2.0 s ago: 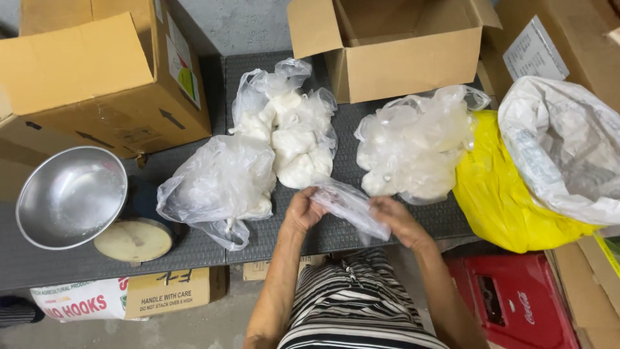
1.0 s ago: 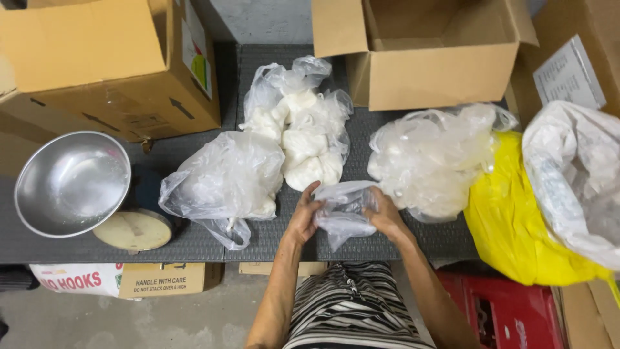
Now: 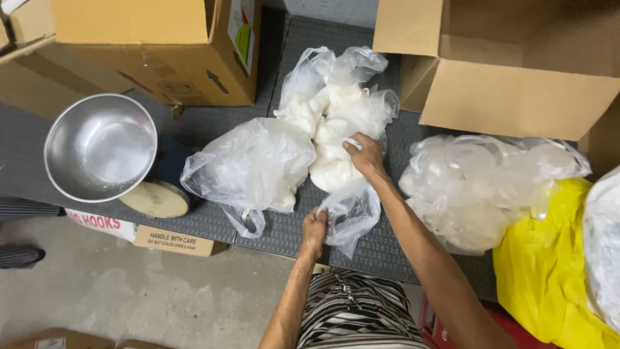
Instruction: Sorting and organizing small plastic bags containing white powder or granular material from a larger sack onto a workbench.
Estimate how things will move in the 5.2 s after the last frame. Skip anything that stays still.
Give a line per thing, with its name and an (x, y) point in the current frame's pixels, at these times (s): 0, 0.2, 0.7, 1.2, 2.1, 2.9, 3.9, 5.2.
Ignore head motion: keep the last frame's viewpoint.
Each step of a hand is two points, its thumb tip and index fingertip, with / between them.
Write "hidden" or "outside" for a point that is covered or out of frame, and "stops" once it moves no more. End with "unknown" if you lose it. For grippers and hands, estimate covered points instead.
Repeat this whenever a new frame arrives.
clear plastic bag: (351, 213) (361, 212) (380, 200) (379, 215) (359, 214) (353, 236) (360, 222) (530, 233)
small white powder packet: (337, 143) (372, 163) (359, 231) (363, 222) hidden (352, 243) (366, 222) hidden
left hand: (326, 210)/(331, 207) (335, 204)/(341, 200) (350, 208)/(363, 211) (348, 220)/(355, 213) (374, 236)/(373, 207) (346, 220)/(349, 214) (358, 229)/(360, 209) (520, 274)/(536, 245)
right hand: (344, 145)/(349, 139) (386, 146)/(384, 146) (395, 225)/(380, 215) (386, 218)/(382, 211) (387, 218)/(388, 211) (366, 220)/(363, 212) (410, 237)/(405, 228) (521, 226)/(533, 209)

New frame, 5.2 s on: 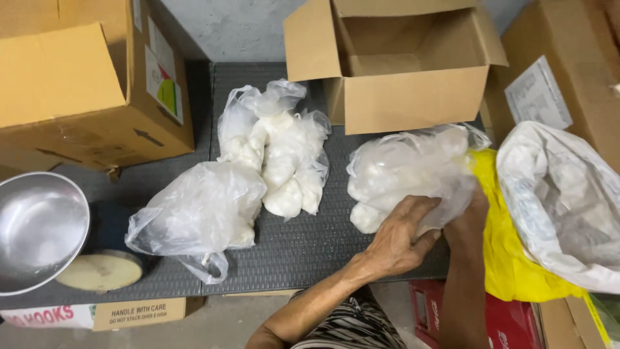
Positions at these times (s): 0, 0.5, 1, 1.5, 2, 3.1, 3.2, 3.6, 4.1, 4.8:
clear plastic bag: (441, 199) (428, 163) (423, 165) stops
clear plastic bag: hidden hidden hidden hidden hidden (339, 209) (343, 209) (337, 211) (335, 227) (319, 238)
bunch of empty clear bags: (199, 210) (199, 210) (199, 210) (210, 200) (232, 199) (252, 195) (228, 194) (216, 202) stops
left hand: (433, 234)/(438, 205) (336, 207)/(333, 196) (286, 214)/(275, 198) (236, 219)/(208, 213) (250, 232)/(242, 221) (242, 221)/(246, 205) (223, 214)/(223, 200) (211, 210)/(208, 197) (299, 231)/(301, 229) (296, 233)/(284, 224)
right hand: (441, 196)/(446, 179) (404, 190)/(404, 178) (413, 185)/(421, 168) (325, 218)/(319, 209) (268, 206)/(269, 189) (389, 178)/(373, 166) (395, 176)/(381, 165) (364, 200)/(356, 187) (380, 212)/(369, 208) (341, 239)/(336, 233)

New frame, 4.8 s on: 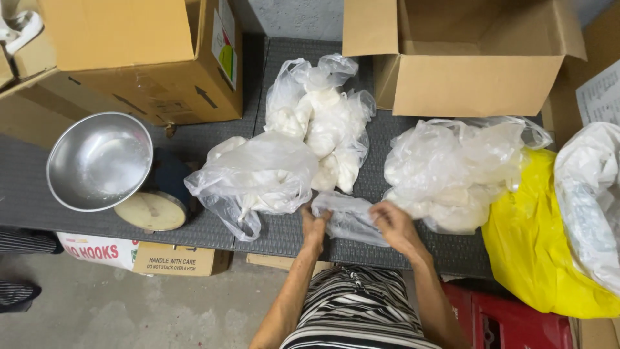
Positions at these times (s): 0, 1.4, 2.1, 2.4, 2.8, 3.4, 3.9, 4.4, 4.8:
small white powder packet: (347, 170) (352, 180) (366, 166) (370, 203) (349, 226) (355, 222) (365, 222) (345, 208) (351, 212)
clear plastic bag: (351, 217) (360, 226) (364, 231) (368, 229) (361, 234) (354, 217) (373, 211) (364, 201) (378, 205)
left hand: (328, 210)/(316, 201) (330, 206)/(324, 198) (329, 206)/(324, 205) (330, 204)/(332, 206) (330, 212)/(334, 211) (336, 214)/(321, 197) (341, 194)/(344, 191) (375, 237)/(370, 211) (388, 222)/(391, 219)
right hand: (375, 220)/(370, 213) (370, 193)/(371, 185) (380, 165)/(382, 159) (392, 194)/(388, 186) (361, 223)/(362, 219) (374, 227)/(394, 208) (408, 204)/(411, 202) (382, 210)/(379, 203) (372, 239)/(385, 215)

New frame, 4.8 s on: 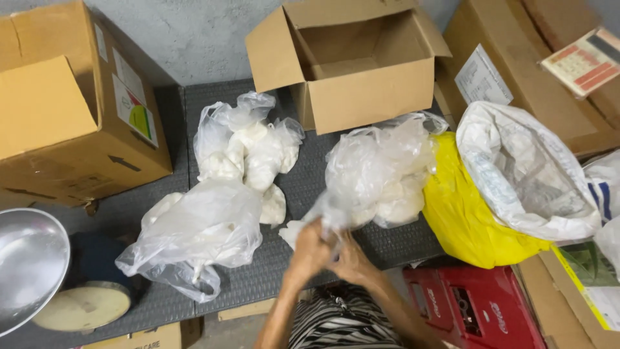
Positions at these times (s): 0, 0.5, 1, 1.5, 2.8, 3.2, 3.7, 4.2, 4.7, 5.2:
small white powder packet: (272, 206) (272, 206) (272, 206) (262, 205) (291, 256) stops
clear plastic bag: (320, 219) (424, 182) (386, 145) (392, 136) stops
bunch of empty clear bags: (199, 226) (199, 226) (199, 226) (183, 231) (182, 231) (235, 217) (271, 234) (270, 238) (286, 222) (218, 196)
left hand: (333, 232)/(336, 228) (436, 230)/(442, 200) (322, 199)/(315, 183) (247, 215)/(235, 204) (191, 259)/(198, 251) (231, 227)/(198, 201) (240, 228)/(236, 229) (262, 237)/(254, 224) (275, 248)/(264, 234) (197, 226)/(197, 209)
right hand: (328, 252)/(333, 226) (385, 190)/(387, 183) (378, 164)/(383, 150) (271, 212)/(274, 193) (234, 236)/(235, 208) (283, 198)/(272, 198) (305, 205)/(304, 197) (278, 244)/(272, 220) (305, 200)/(296, 195) (350, 174)/(337, 167)

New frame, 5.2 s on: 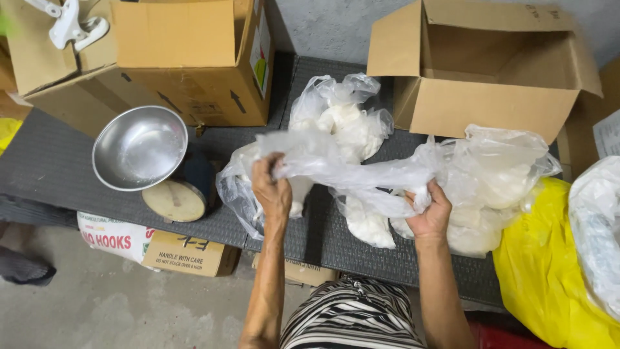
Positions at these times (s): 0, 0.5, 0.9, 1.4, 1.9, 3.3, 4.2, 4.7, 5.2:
bunch of empty clear bags: (300, 155) (256, 149) (259, 151) (259, 151) (259, 151) (329, 216) (280, 117) (241, 129) (241, 129)
clear plastic bag: (387, 181) (367, 204) (370, 206) (337, 190) (344, 204) hidden hidden hidden hidden
left hand: (278, 171)/(283, 157) (290, 184)/(285, 162) (357, 215)/(358, 203) (303, 202)/(300, 179) (334, 203)/(333, 174) (300, 198)/(309, 195) (250, 141)/(243, 128) (285, 199)/(274, 190) (309, 205)/(305, 195)
right hand: (432, 181)/(420, 170) (412, 186)/(402, 182) (401, 183)/(395, 183) (425, 191)/(430, 187) (348, 202)/(351, 184) (326, 205)/(325, 201) (356, 201)/(349, 195) (327, 229)/(323, 223) (325, 235)/(322, 225)

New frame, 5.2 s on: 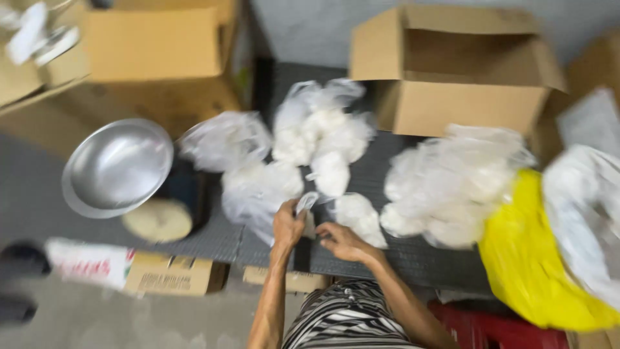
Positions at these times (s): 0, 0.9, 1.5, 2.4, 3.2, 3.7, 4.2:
left hand: (303, 211)/(297, 201) (424, 242)/(426, 235) outside outside outside outside outside
right hand: (322, 241)/(318, 231) (441, 265)/(437, 248) outside outside outside outside outside

